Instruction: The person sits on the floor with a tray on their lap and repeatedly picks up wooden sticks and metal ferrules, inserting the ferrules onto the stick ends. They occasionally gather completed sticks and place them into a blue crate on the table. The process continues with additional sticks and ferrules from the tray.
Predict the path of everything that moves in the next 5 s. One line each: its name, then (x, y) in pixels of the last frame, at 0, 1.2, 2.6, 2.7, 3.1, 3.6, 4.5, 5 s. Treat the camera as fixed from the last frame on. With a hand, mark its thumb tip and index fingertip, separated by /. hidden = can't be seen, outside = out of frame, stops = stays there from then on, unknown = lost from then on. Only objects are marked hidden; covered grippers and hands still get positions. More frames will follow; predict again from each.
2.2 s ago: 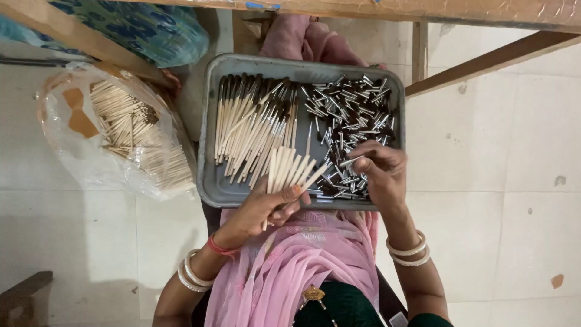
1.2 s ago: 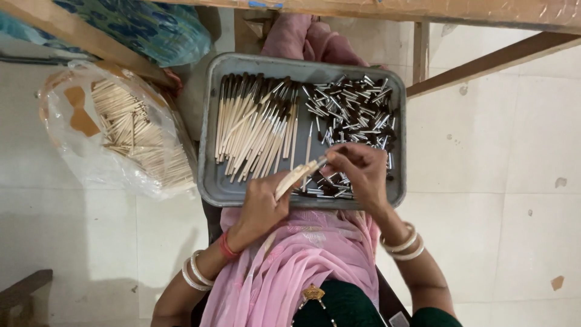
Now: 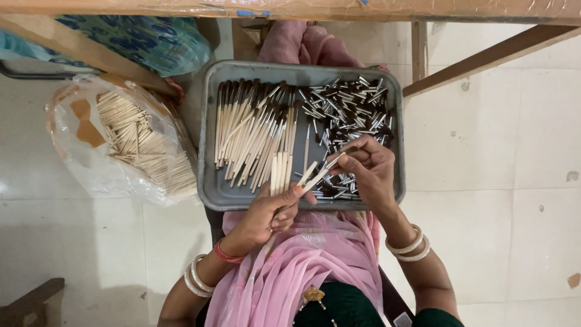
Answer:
bunch of bare wooden sticks: (283, 179) (268, 168) (293, 178) (292, 178) (287, 180) (284, 171) (262, 137) (274, 139)
metal ferrule with dark bristles: hidden hidden (338, 155) (336, 156) (334, 166) (312, 150) hidden hidden
left hand: (297, 188)/(308, 204) (278, 166)/(281, 162) (299, 192)/(303, 205) (298, 193)/(303, 205) (295, 193)/(296, 206) (268, 183)/(277, 162) (264, 140)/(276, 138) (281, 146)/(287, 156)
right hand: (344, 154)/(345, 150) (364, 169)/(366, 166) (344, 149)/(346, 145) (344, 150)/(345, 146) (343, 155)/(346, 156) (324, 147)/(326, 146) (317, 148)/(323, 145) (331, 149)/(330, 142)

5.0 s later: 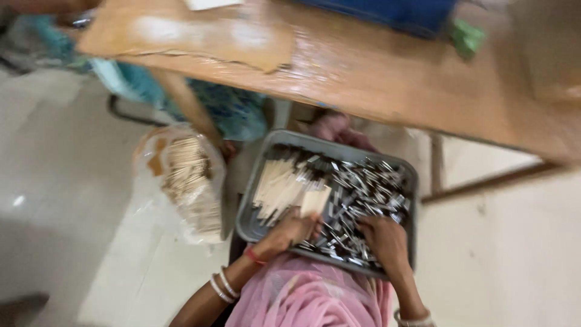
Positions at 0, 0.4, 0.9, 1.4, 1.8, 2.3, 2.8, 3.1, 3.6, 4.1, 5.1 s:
bunch of bare wooden sticks: (313, 205) (310, 206) (324, 216) (324, 221) (322, 217) (301, 194) (326, 217) (328, 223) (322, 218) (302, 178) (316, 194)
metal ferrule with dark bristles: hidden hidden (379, 204) (370, 203) (353, 203) (340, 209) hidden hidden hidden hidden hidden
metal ferrule with dark bristles: hidden hidden hidden hidden hidden hidden (364, 216) (369, 204) (355, 208) (328, 163) (337, 192)
left hand: (318, 212)/(320, 222) (315, 209)/(317, 215) (331, 227)/(337, 237) (328, 230)/(331, 243) (324, 220)/(323, 222) (294, 210)/(293, 194) (326, 225)/(336, 230) (330, 232)/(336, 242) (324, 228)/(326, 234) (284, 190)/(292, 170) (303, 204)/(304, 196)
right hand: (359, 224)/(359, 219) (347, 226)/(352, 218) (389, 197)/(390, 191) (380, 196)/(381, 192) (362, 196)/(362, 190) (357, 233)/(355, 227) (368, 216)/(368, 212) (377, 200)/(370, 199) (362, 204)/(357, 205) (421, 192)/(428, 183) (369, 166)/(370, 161)

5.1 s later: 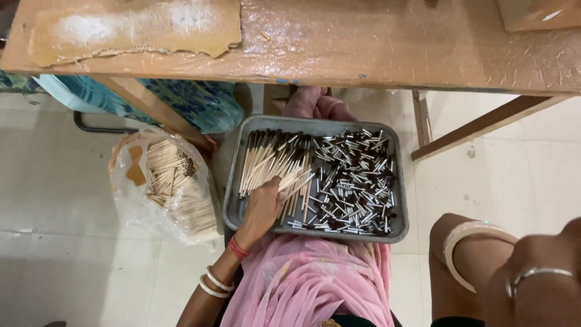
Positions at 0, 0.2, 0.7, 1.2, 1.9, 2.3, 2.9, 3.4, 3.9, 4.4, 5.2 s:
bunch of bare wooden sticks: (290, 182) (291, 184) (293, 182) (276, 181) (288, 194) (292, 204) (290, 196) (294, 204) (297, 215) (272, 186) (303, 198)
metal ferrule with dark bristles: (310, 176) (310, 178) (315, 176) (314, 176) (313, 176) (323, 185) (312, 176) (307, 178) (307, 178) hidden hidden
metal ferrule with dark bristles: hidden hidden hidden hidden (346, 179) (343, 175) (333, 174) (322, 182) (327, 198) hidden hidden
left hand: (279, 194)/(278, 186) (280, 194)/(279, 186) (282, 193)/(282, 186) (281, 187)/(286, 189) (291, 203)/(296, 213) (297, 212)/(302, 222) (290, 203)/(294, 214) (297, 209)/(295, 225) (299, 234)/(293, 238) (263, 200)/(262, 186) (302, 205)/(309, 217)
right hand: (334, 145)/(335, 140) (341, 153)/(341, 148) (363, 297)/(359, 281) (334, 184)/(332, 180) (347, 182)/(344, 174) (349, 172)/(346, 166) (336, 171)/(333, 168) (328, 178)/(327, 174) (334, 193)/(334, 190) (322, 195)/(328, 191) (342, 176)/(336, 176)

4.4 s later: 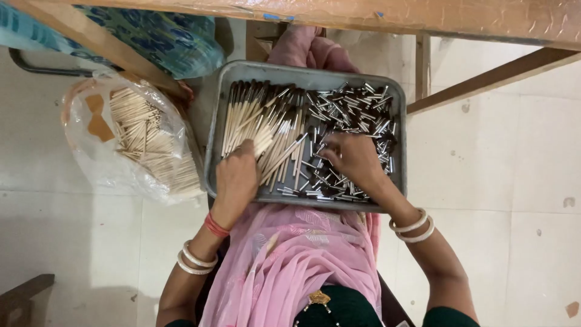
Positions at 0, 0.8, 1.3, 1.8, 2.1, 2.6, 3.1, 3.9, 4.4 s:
bunch of bare wooden sticks: (261, 143) (298, 159) (299, 162) (261, 142) (290, 160) (303, 173) (294, 165) (301, 159) (306, 171)
metal ferrule with dark bristles: hidden (340, 137) (324, 147) (301, 136) hidden hidden hidden hidden hidden
metal ferrule with dark bristles: hidden hidden hidden hidden (341, 143) (334, 151) (317, 151) hidden hidden
left hand: (251, 159)/(249, 143) (296, 167)/(304, 180) (298, 176)/(302, 183) (259, 147)/(256, 141) (285, 170)/(300, 166) (299, 182)/(310, 191) (287, 176)/(293, 173) (292, 165)/(307, 166) (296, 176)/(308, 185)
right hand: (318, 153)/(325, 148) (344, 133)/(337, 133) (330, 140)/(324, 139) (343, 149)/(345, 150) (346, 145)/(342, 138) (336, 145)/(331, 145) (323, 144)/(318, 141) (336, 150)/(334, 142) (340, 148)/(339, 142)

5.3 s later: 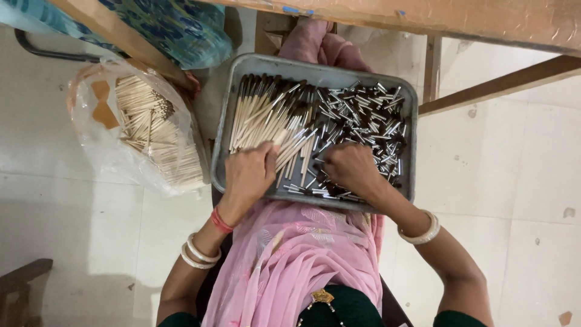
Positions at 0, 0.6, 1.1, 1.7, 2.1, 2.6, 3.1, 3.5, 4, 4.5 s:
bunch of bare wooden sticks: (277, 140) (302, 181) (304, 156) hidden hidden hidden hidden hidden hidden hidden
bundle of assembled brushes: (271, 121) (271, 121) (271, 121) (267, 124) (265, 122) (265, 121) (259, 121) (256, 110) (271, 116) (291, 103)
metal ferrule with dark bristles: hidden (331, 158) (319, 144) hidden hidden hidden hidden hidden hidden hidden
left hand: (271, 146)/(267, 145) (305, 176)/(315, 192) (303, 164)/(307, 161) (255, 117)/(246, 107) (261, 116)/(241, 104) (268, 117)/(239, 100) (291, 133)/(249, 89) (276, 119)/(250, 96) (282, 124)/(271, 118) (298, 119)/(286, 108)
right hand: (328, 162)/(330, 160) (345, 151)/(337, 145) (330, 135)/(324, 135) (303, 140)/(294, 135) (296, 132)/(286, 126) (298, 127)/(286, 122) (292, 120)/(287, 117) (301, 112)/(296, 106) (287, 110)/(283, 113) (278, 116)/(279, 104)

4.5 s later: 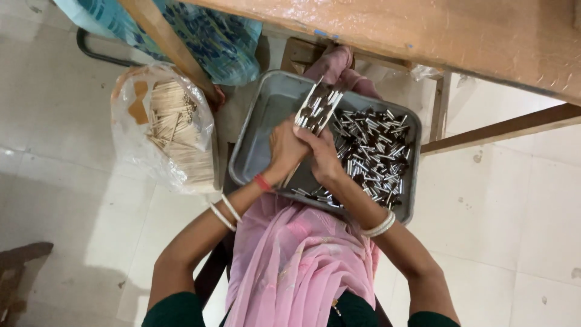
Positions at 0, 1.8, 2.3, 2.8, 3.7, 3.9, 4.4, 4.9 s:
bundle of assembled brushes: (310, 123) outside outside outside outside outside outside hidden
left hand: (314, 138)/(304, 128) outside outside outside unknown
right hand: (297, 132)/(298, 123) outside outside outside outside outside outside outside

